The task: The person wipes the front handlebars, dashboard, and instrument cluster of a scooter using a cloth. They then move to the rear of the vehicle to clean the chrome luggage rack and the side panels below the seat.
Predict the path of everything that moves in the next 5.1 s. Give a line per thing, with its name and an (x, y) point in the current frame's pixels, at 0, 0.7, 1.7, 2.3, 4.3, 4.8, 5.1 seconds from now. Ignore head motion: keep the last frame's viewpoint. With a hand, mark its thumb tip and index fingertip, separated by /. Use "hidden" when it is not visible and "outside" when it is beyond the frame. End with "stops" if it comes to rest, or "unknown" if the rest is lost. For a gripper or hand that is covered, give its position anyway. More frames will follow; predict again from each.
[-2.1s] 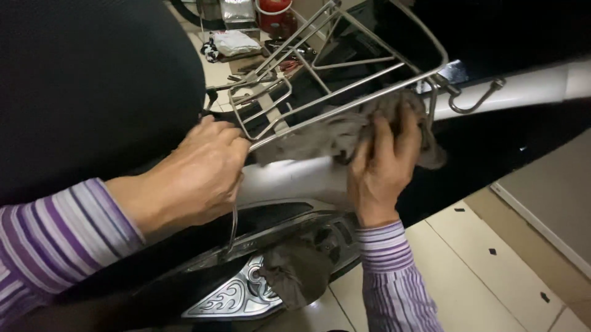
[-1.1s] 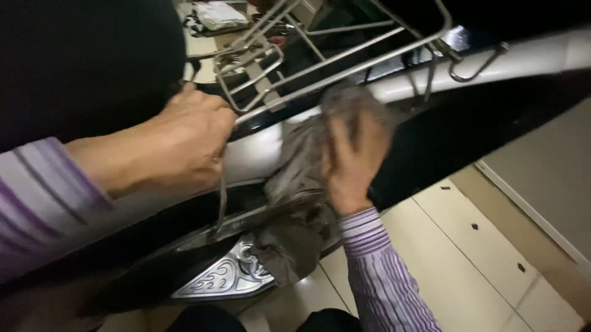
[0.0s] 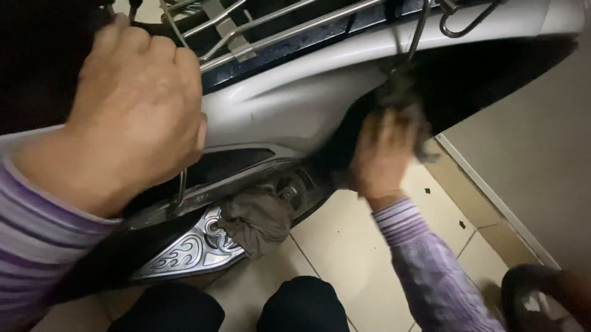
grey wiping cloth: (399, 109) (389, 106) (365, 139) (387, 102) (322, 178) (336, 166) (321, 164)
left hand: (194, 112)/(172, 86) (196, 103)/(174, 90) (207, 103)/(168, 89) (216, 109)/(170, 90) (200, 100)/(186, 81) (202, 90)/(174, 95) (201, 97)/(175, 90)
right hand: (367, 138)/(370, 123) (381, 113)/(377, 112) (377, 149)/(384, 148) (376, 106)/(387, 96) (328, 186)/(322, 174) (348, 157)/(352, 144) (328, 170)/(335, 158)

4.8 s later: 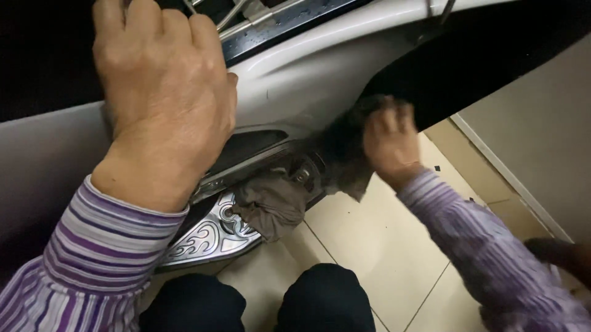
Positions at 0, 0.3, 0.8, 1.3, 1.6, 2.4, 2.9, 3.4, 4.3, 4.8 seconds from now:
grey wiping cloth: (356, 143) (339, 141) (320, 144) (321, 152) (314, 143) (255, 114) (352, 76) (280, 105) (252, 120) (242, 132)
left hand: (222, 60)/(193, 66) (221, 68)/(192, 60) (240, 63)/(196, 53) (228, 64)/(188, 59) (236, 65)/(194, 61) (231, 53)/(205, 58) (230, 56)/(202, 70) (219, 52)/(197, 69) (214, 70)/(201, 68) (215, 66)/(204, 68)
right hand: (368, 133)/(371, 119) (346, 147)/(353, 135) (320, 144)/(325, 137) (324, 149)/(326, 148) (310, 149)/(317, 143) (257, 138)/(253, 125) (342, 101)/(347, 80) (293, 131)/(286, 112) (261, 143)/(263, 152) (270, 150)/(262, 138)

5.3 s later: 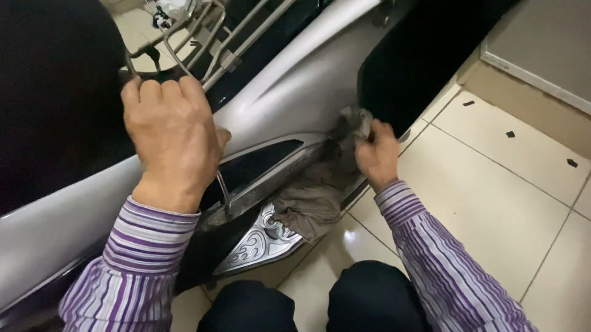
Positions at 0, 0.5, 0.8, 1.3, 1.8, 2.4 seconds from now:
grey wiping cloth: (349, 134) (335, 159) (384, 72) (328, 82) outside outside
left hand: (220, 133)/(188, 104) (219, 129)/(189, 105) (217, 131)/(189, 110) (223, 129)/(192, 111) (221, 105)/(193, 112) (205, 93)/(194, 107)
right hand: (358, 137)/(365, 139) (345, 169)/(351, 162) (374, 83)/(384, 77) (338, 98)/(341, 92) outside outside

